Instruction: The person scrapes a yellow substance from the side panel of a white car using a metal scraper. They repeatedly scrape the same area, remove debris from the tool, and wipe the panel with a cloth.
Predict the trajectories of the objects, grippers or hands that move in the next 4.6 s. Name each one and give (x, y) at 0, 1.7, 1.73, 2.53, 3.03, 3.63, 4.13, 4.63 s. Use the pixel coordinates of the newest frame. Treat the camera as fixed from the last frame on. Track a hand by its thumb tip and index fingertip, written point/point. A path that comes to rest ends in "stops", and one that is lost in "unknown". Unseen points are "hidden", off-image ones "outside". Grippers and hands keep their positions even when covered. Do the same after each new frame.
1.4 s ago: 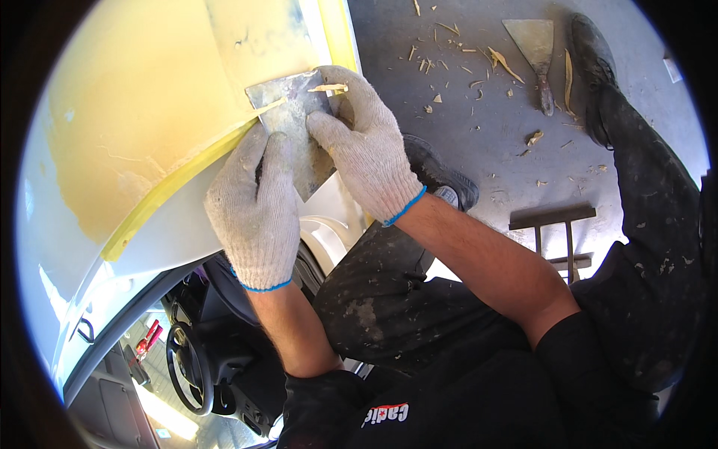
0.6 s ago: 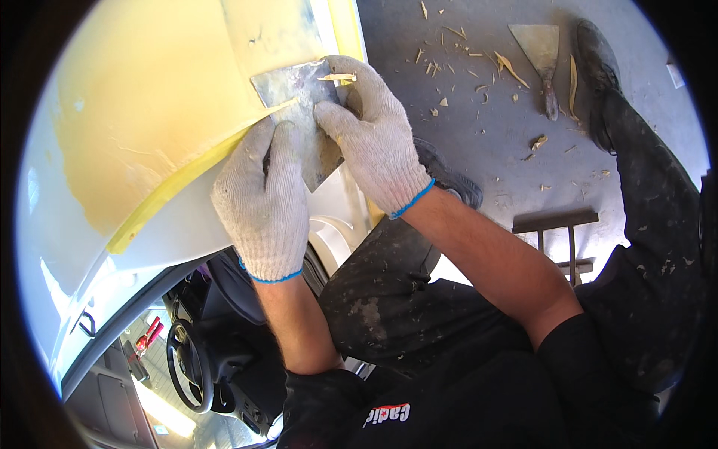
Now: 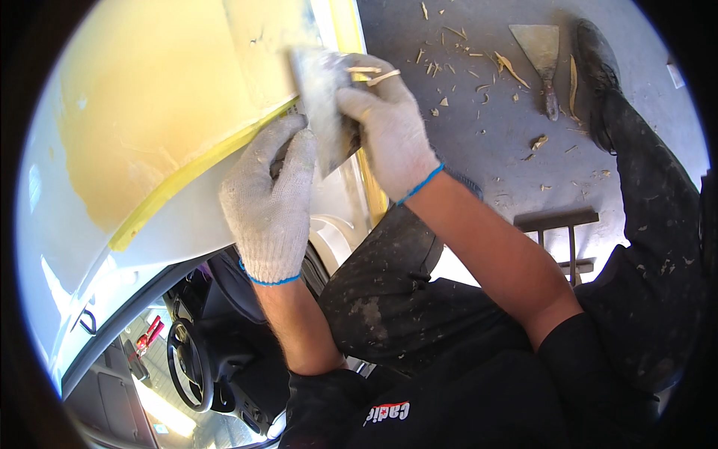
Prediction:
flat metal scraper blade: (325, 107) (329, 99) (336, 97) (330, 101) (322, 104) (318, 105) (307, 112) (316, 104)
left hand: (303, 137)/(293, 127) (315, 104)/(314, 113) (318, 100)/(316, 107) (316, 104)/(312, 108) (310, 109)/(307, 112) (306, 116)/(298, 116) (297, 125)/(296, 139) (305, 111)/(304, 121)
right hand: (343, 96)/(344, 66) (347, 90)/(352, 58) (349, 89)/(354, 58) (344, 93)/(350, 60) (341, 96)/(347, 62) (335, 100)/(340, 66) (326, 105)/(329, 66) (336, 96)/(340, 61)

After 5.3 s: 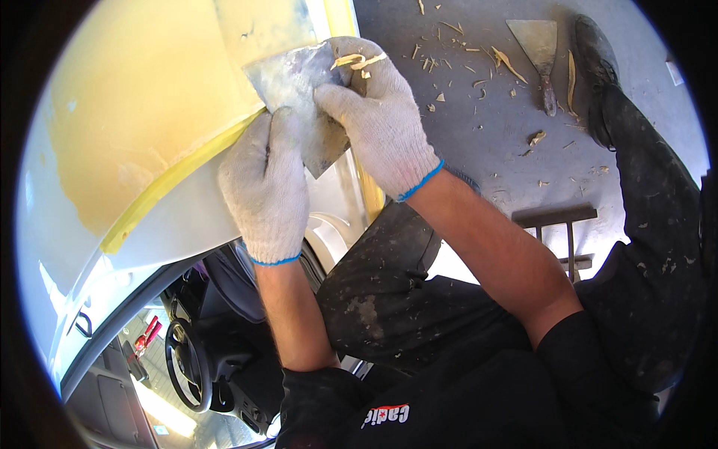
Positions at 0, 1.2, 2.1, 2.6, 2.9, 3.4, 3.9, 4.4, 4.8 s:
flat metal scraper blade: (301, 103) (301, 105) (299, 100) (291, 106) (291, 105) (295, 104) (287, 116) (467, 29) (396, 42)
left hand: (287, 114)/(291, 131) (288, 119)/(285, 130) (287, 113)/(289, 118) (279, 121)/(286, 135) (277, 122)/(288, 140) (281, 118)/(284, 124) (274, 131)/(276, 132) (339, 111)/(335, 95) (344, 126)/(319, 87)
right hand: (324, 95)/(325, 58) (322, 99)/(326, 62) (324, 91)/(328, 55) (318, 96)/(319, 55) (315, 98)/(318, 58) (317, 98)/(320, 57) (310, 110)/(310, 69) outside (418, 28)/(395, 3)

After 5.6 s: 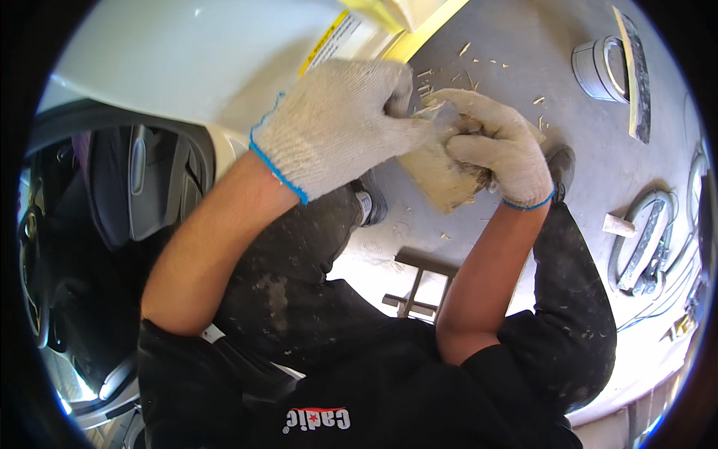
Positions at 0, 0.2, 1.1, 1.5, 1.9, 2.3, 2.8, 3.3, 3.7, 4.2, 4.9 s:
flat metal scraper blade: (445, 159) (446, 166) (433, 185) (450, 161) (475, 159) (495, 187) (461, 158) (461, 135) (466, 68) (458, 58) (456, 58)
left hand: (416, 133)/(382, 122) (427, 130)/(406, 124) (401, 147)/(397, 137) (391, 108)/(397, 87) (471, 94)/(439, 83) (441, 32)/(443, 22) (380, 116)/(379, 92) (392, 97)/(391, 88) (436, 136)/(434, 86) (458, 134)/(447, 73) (466, 118)/(458, 53)
right hand: (457, 151)/(433, 105) (468, 136)/(454, 99) (487, 108)/(471, 111) (466, 150)/(474, 126) (487, 141)/(495, 125) (506, 172)/(514, 152) (476, 135)/(477, 124) (469, 120)/(469, 98) (469, 70)/(462, 41) (465, 59)/(461, 30) (466, 55)/(462, 32)

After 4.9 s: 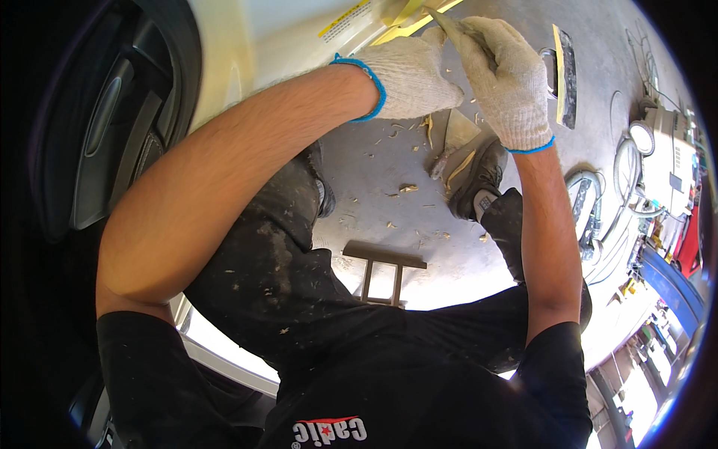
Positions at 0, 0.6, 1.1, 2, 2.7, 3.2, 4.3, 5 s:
flat metal scraper blade: (458, 40) (432, 62) (457, 73) (396, 50) (399, 42) (399, 40) (401, 35) (404, 35)
left hand: (448, 90)/(441, 43) (426, 79)/(403, 50) (415, 27)/(420, 11) (406, 25)/(393, 13) (409, 18)/(396, 7) (402, 14)/(389, 3) stops
right hand: (467, 40)/(464, 24) (441, 58)/(438, 49) (476, 63)/(473, 57) (414, 46)/(403, 33) (420, 39)/(409, 27) (421, 37)/(412, 24) (424, 35)/(415, 23) (427, 37)/(419, 23)

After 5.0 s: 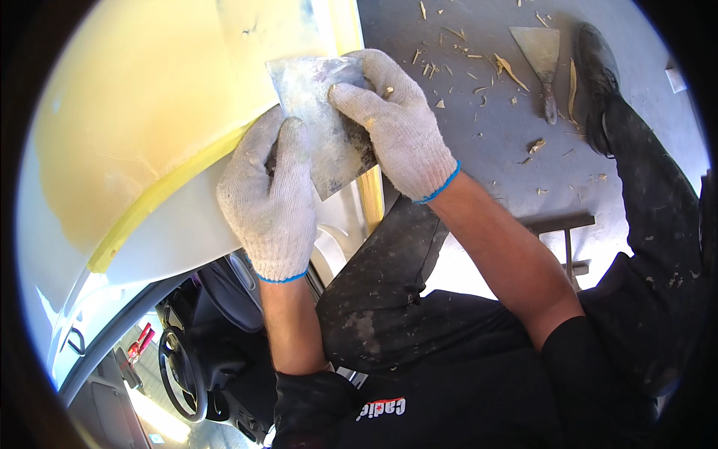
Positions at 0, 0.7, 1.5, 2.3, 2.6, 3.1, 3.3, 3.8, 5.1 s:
flat metal scraper blade: (322, 121) (319, 124) (303, 131) (375, 86) (389, 162) (317, 102) (311, 113) (301, 102) (311, 142)
left hand: (290, 129)/(282, 112) (286, 137)/(277, 120) (269, 150)/(257, 135) (347, 157)/(331, 140) (293, 143)/(301, 157) (306, 134)/(298, 122) (293, 134)/(287, 123) (291, 134)/(289, 124) (276, 138)/(266, 126)
right hand: (338, 93)/(327, 77) (331, 95)/(322, 80) (312, 103)/(302, 83) (393, 59)/(376, 39) (386, 123)/(359, 107) (331, 75)/(318, 49) (324, 87)/(313, 64) (321, 79)/(306, 54) (330, 125)/(328, 90)

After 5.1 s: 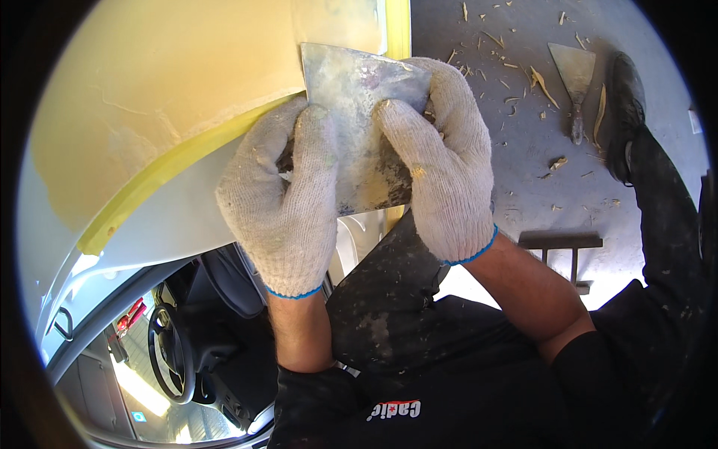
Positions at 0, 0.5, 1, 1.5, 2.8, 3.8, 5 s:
flat metal scraper blade: (361, 128) (358, 129) (356, 130) (354, 132) (354, 131) (346, 137) (345, 126)
left hand: (323, 117)/(309, 103) (319, 118)/(303, 103) (316, 119)/(299, 108) (311, 118)/(300, 107) (310, 119)/(301, 109) (294, 126)/(290, 114) (298, 121)/(296, 113)
right hand: (387, 112)/(385, 75) (386, 112)/(380, 74) (386, 110)/(378, 77) (382, 114)/(376, 76) (385, 110)/(377, 77) (375, 111)/(367, 78) (377, 103)/(371, 62)

